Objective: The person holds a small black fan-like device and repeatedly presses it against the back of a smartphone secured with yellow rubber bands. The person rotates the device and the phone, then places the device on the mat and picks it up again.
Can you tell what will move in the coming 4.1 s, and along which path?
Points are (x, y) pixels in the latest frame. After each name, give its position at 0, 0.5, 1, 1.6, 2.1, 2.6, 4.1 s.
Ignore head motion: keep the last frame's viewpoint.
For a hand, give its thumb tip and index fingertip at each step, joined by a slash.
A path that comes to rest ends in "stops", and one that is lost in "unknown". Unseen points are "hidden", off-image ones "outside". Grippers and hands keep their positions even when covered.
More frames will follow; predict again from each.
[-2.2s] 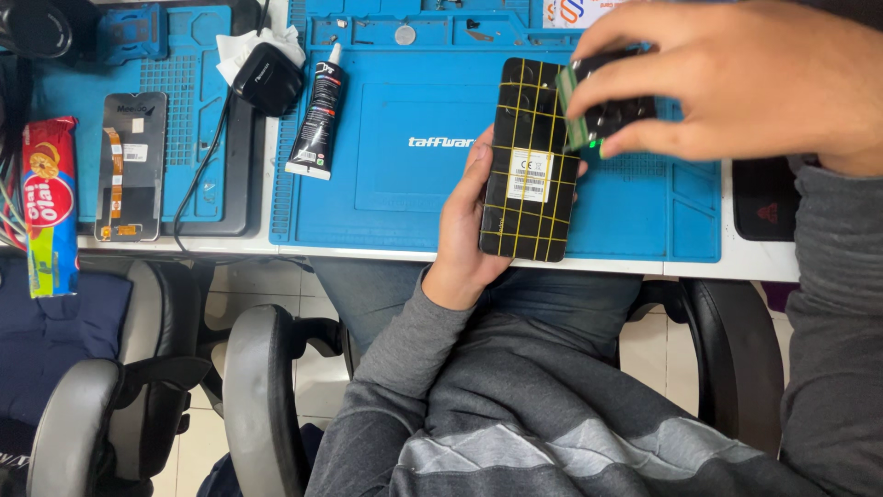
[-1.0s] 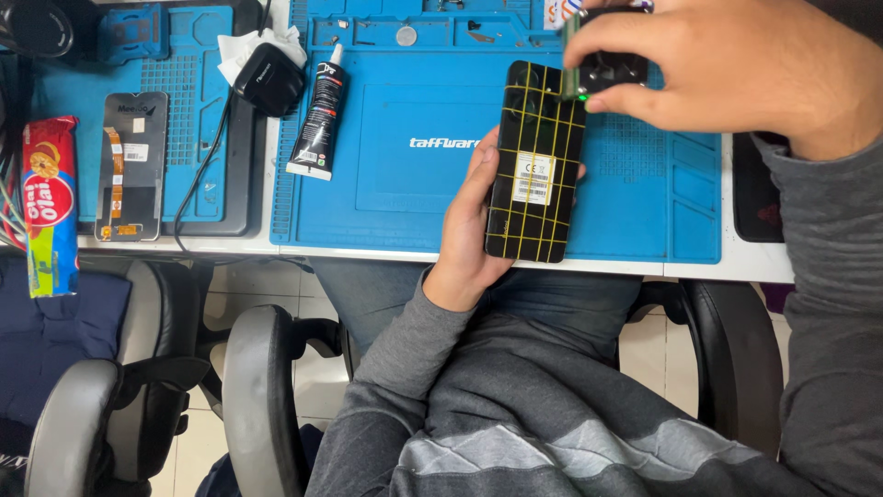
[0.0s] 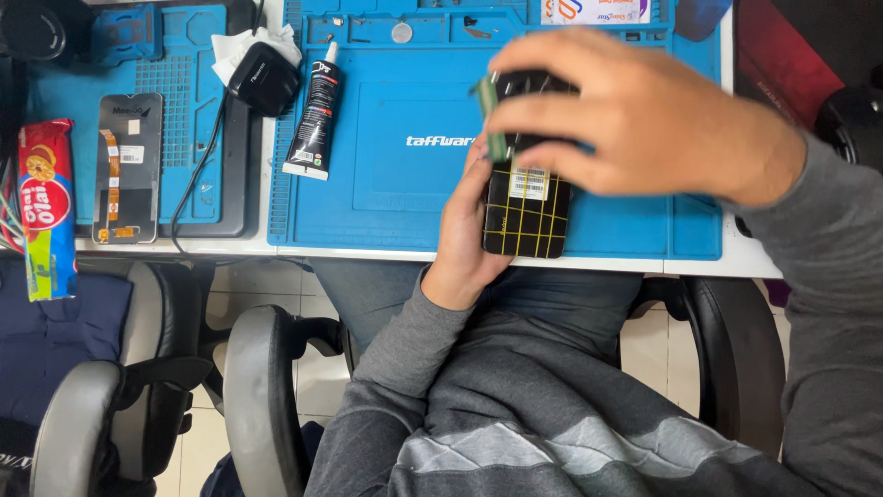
black smartphone wrapped in yellow rubber bands: (531, 166) (531, 157) (532, 162) (533, 148) (529, 157) (533, 145) (530, 158)
small black and green fan device: (531, 113) (564, 35) (550, 90) (522, 204) (569, 40) (517, 219) (543, 98)
right hand: (524, 167)/(501, 130) (562, 78)/(550, 28) (551, 143)/(529, 99) (540, 259)/(506, 226) (559, 86)/(541, 35) (527, 274)/(496, 241) (545, 147)/(526, 108)

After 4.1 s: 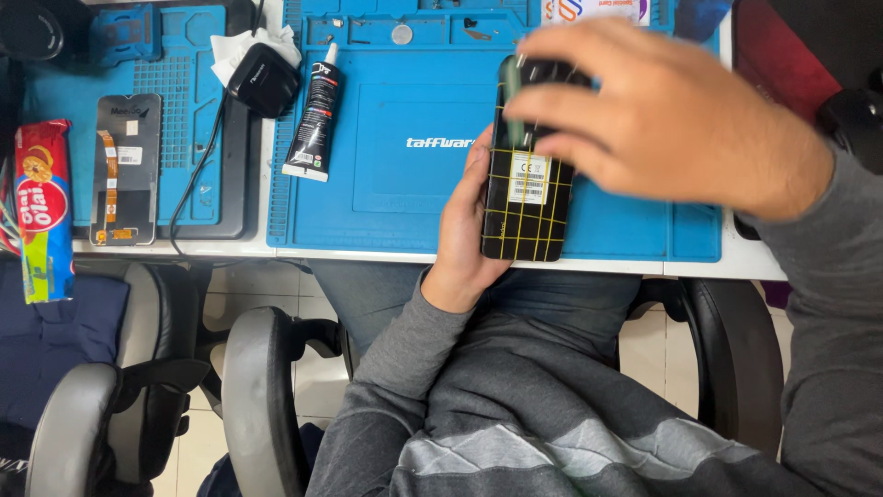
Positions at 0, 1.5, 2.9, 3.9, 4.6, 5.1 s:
small black and green fan device: (549, 99) (565, 71) (605, 24) (586, 148) (531, 271) (522, 89)
left hand: (477, 147)/(510, 114) (485, 153)/(521, 119) (476, 149)/(517, 110) (473, 145)/(503, 114) (475, 156)/(513, 124) (480, 160)/(507, 139)
right hand: (550, 149)/(533, 109) (559, 123)/(544, 81) (602, 63)/(602, 16) (571, 196)/(576, 134) (526, 305)/(524, 274) (509, 146)/(516, 87)

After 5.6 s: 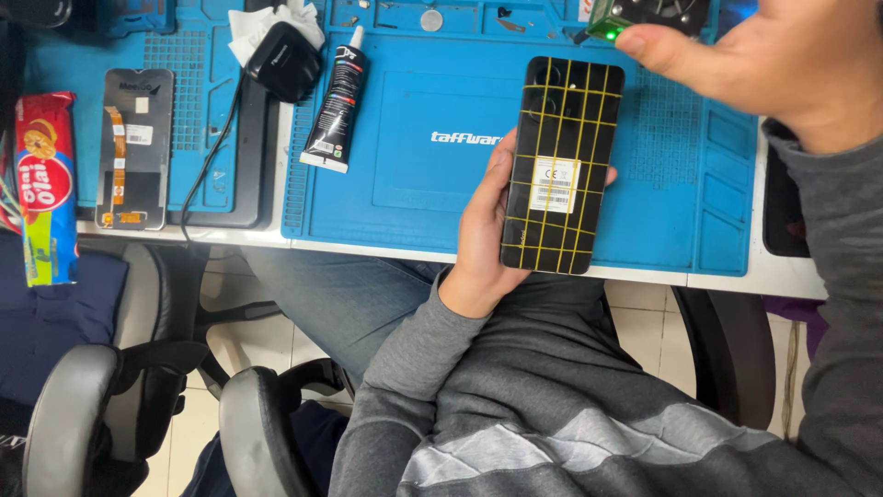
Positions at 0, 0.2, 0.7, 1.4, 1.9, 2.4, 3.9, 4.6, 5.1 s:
black smartphone wrapped in yellow rubber bands: (561, 166) (561, 165) (564, 160) (561, 149) (556, 147) (546, 145) (555, 158) (558, 161) (561, 155)
small black and green fan device: (652, 35) (675, 20) (700, 36) (730, 56) (696, 115) (612, 251) (590, 158) (607, 96) (650, 33)

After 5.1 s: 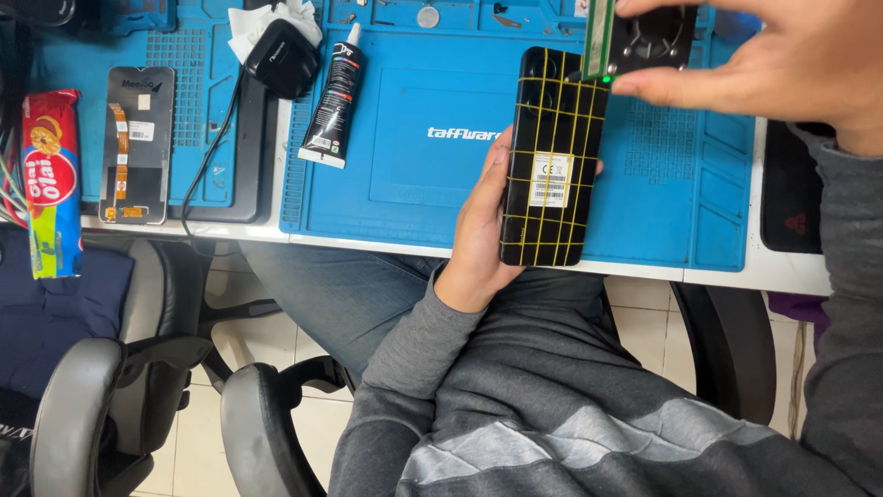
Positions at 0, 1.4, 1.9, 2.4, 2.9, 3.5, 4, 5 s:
black smartphone wrapped in yellow rubber bands: (553, 157) (561, 133) (555, 139) stops
small black and green fan device: (640, 36) (633, 178) (647, 201) (624, 220) (496, 117) outside (606, 8) (639, 104)
left hand: (499, 148)/(543, 111) (534, 117)/(544, 90) (538, 170)/(563, 103) (568, 258)/(605, 171) (472, 172)/(472, 88) (532, 58)/outside (570, 75)/outside (588, 158)/(628, 64)
right hand: (635, 98)/(640, 25) (621, 224)/(618, 172) (625, 247)/(630, 187) (608, 262)/(636, 183) (543, 316)/(546, 299) (544, 307)/(537, 271) (552, 297)/(560, 269) (549, 299)/(558, 274)

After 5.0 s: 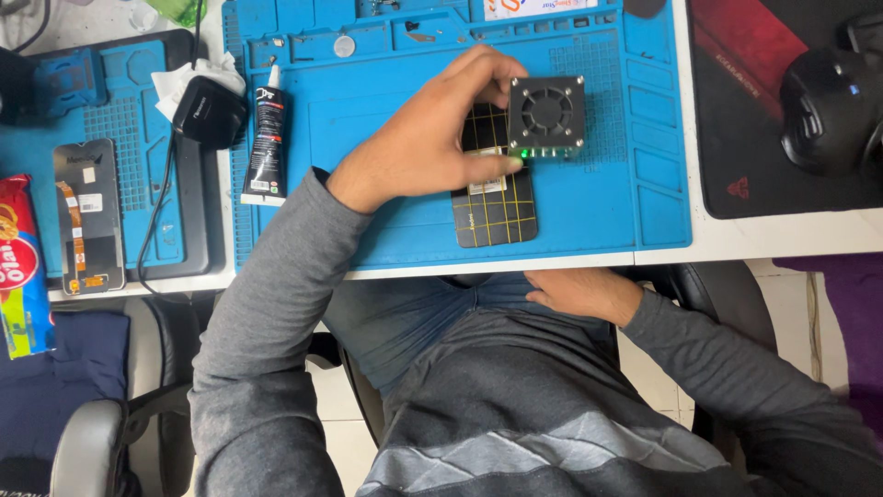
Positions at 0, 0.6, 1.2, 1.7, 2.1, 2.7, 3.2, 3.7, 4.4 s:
small black and green fan device: (546, 115) (551, 194) (492, 212) (459, 172) (429, 76) (430, 61) (440, 65) (442, 77) (447, 78)
left hand: (513, 170)/(527, 81) (508, 246)/(525, 158) (462, 256)/(469, 171) (445, 223)/(433, 137) (417, 125)/(398, 60) (419, 89)/(399, 28) (426, 113)/(399, 48) (433, 125)/(403, 61) (435, 134)/(410, 58)
right hand: (528, 301)/(534, 275) (524, 299)/(523, 269) (525, 299)/(516, 259) (526, 303)/(537, 284) (528, 303)/(540, 285) (592, 299)/(565, 288) (561, 160)/(526, 155) (556, 159)/(528, 141) (557, 159)/(534, 146)

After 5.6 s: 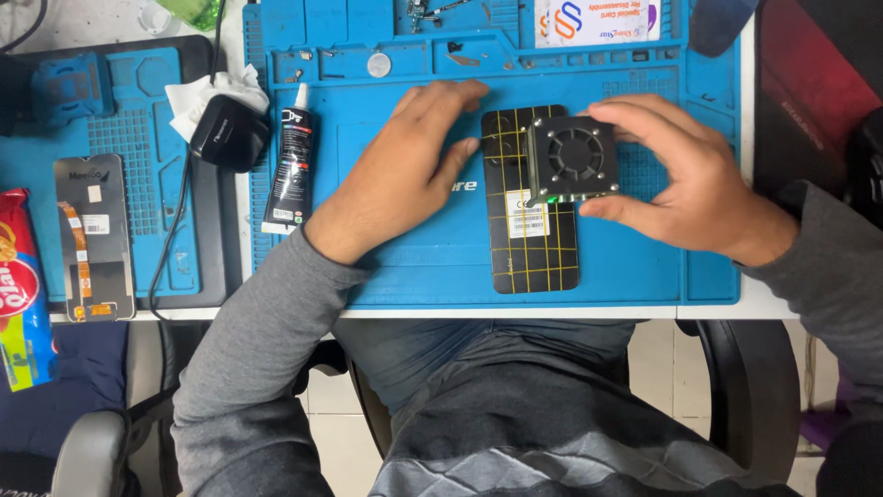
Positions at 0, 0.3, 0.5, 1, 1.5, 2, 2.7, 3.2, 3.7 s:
small black and green fan device: (573, 157) (566, 173) (563, 178) (580, 148) (569, 158) (649, 137) (652, 177) (650, 191) (630, 203)
left hand: (469, 147)/(482, 89) (472, 154)/(487, 102) (471, 149)/(487, 102) (480, 152)/(478, 95) (505, 169)/(482, 117) (496, 176)/(497, 133) (494, 179)/(506, 124) (493, 187)/(514, 121) (492, 165)/(512, 124)
right hand: (586, 208)/(595, 111) (584, 229)/(583, 135) (582, 231)/(579, 139) (603, 193)/(594, 115) (594, 202)/(585, 119) (646, 200)/(694, 99) (635, 219)/(697, 136) (637, 232)/(695, 141) (625, 244)/(666, 166)

